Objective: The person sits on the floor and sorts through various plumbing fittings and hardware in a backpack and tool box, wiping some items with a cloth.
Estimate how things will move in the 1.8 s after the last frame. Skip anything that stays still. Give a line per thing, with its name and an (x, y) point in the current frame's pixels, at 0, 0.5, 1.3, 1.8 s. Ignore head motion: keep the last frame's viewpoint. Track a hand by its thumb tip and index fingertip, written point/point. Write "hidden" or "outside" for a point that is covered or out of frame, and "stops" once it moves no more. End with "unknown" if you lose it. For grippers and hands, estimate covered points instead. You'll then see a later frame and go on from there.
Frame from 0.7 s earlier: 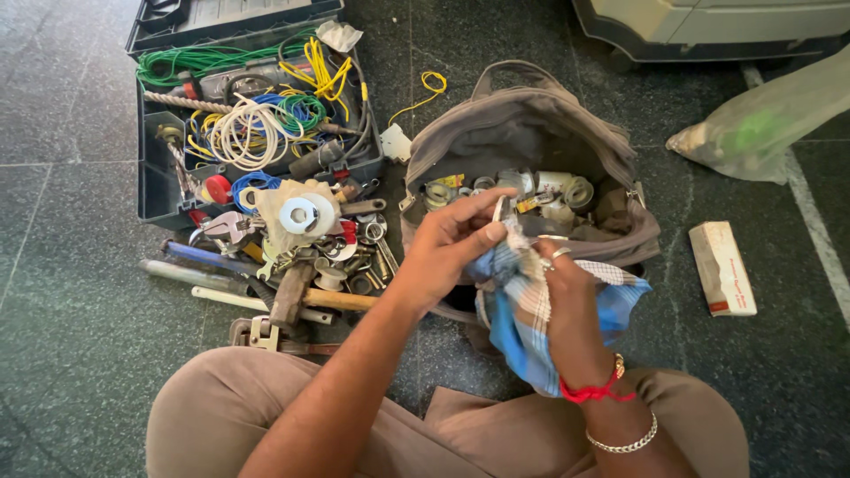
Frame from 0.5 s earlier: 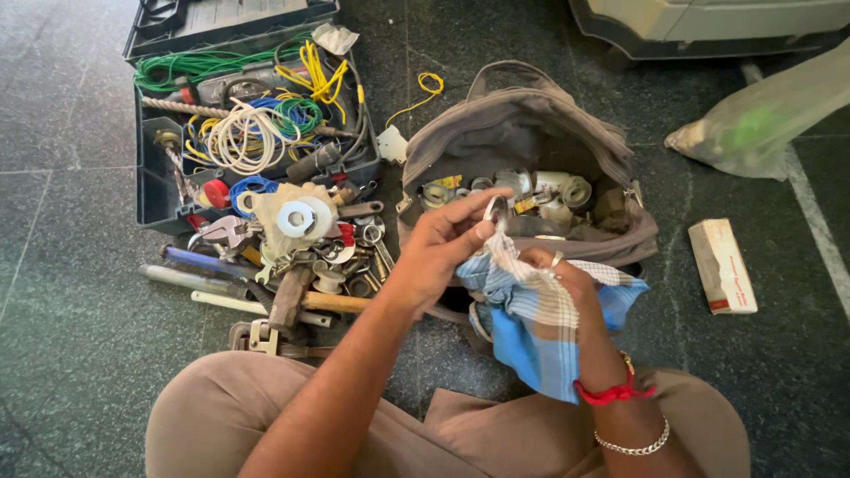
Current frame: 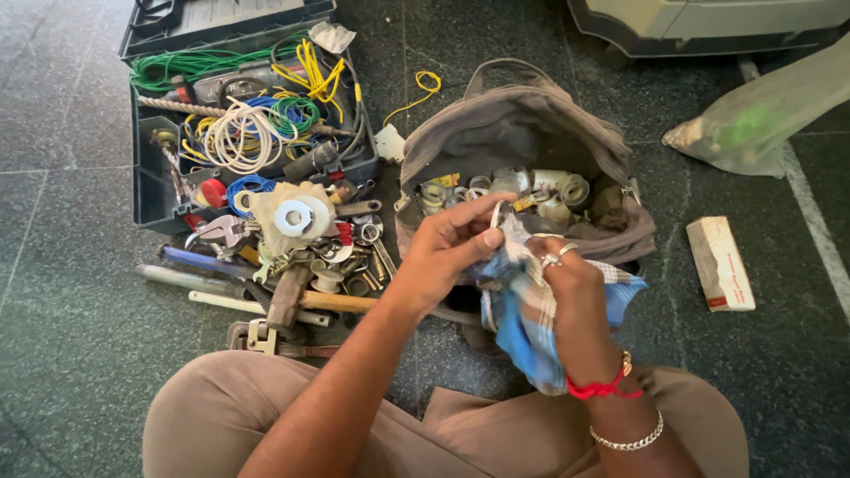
small metal ring fitting: (502, 216) (494, 212) (493, 239) (503, 223)
left hand: (500, 236)/(514, 198) (489, 229)/(506, 194) (483, 226)/(497, 251) (502, 239)/(511, 221)
right hand: (522, 281)/(521, 253) (532, 272)/(502, 254) (523, 278)/(518, 258) (520, 273)/(510, 256)

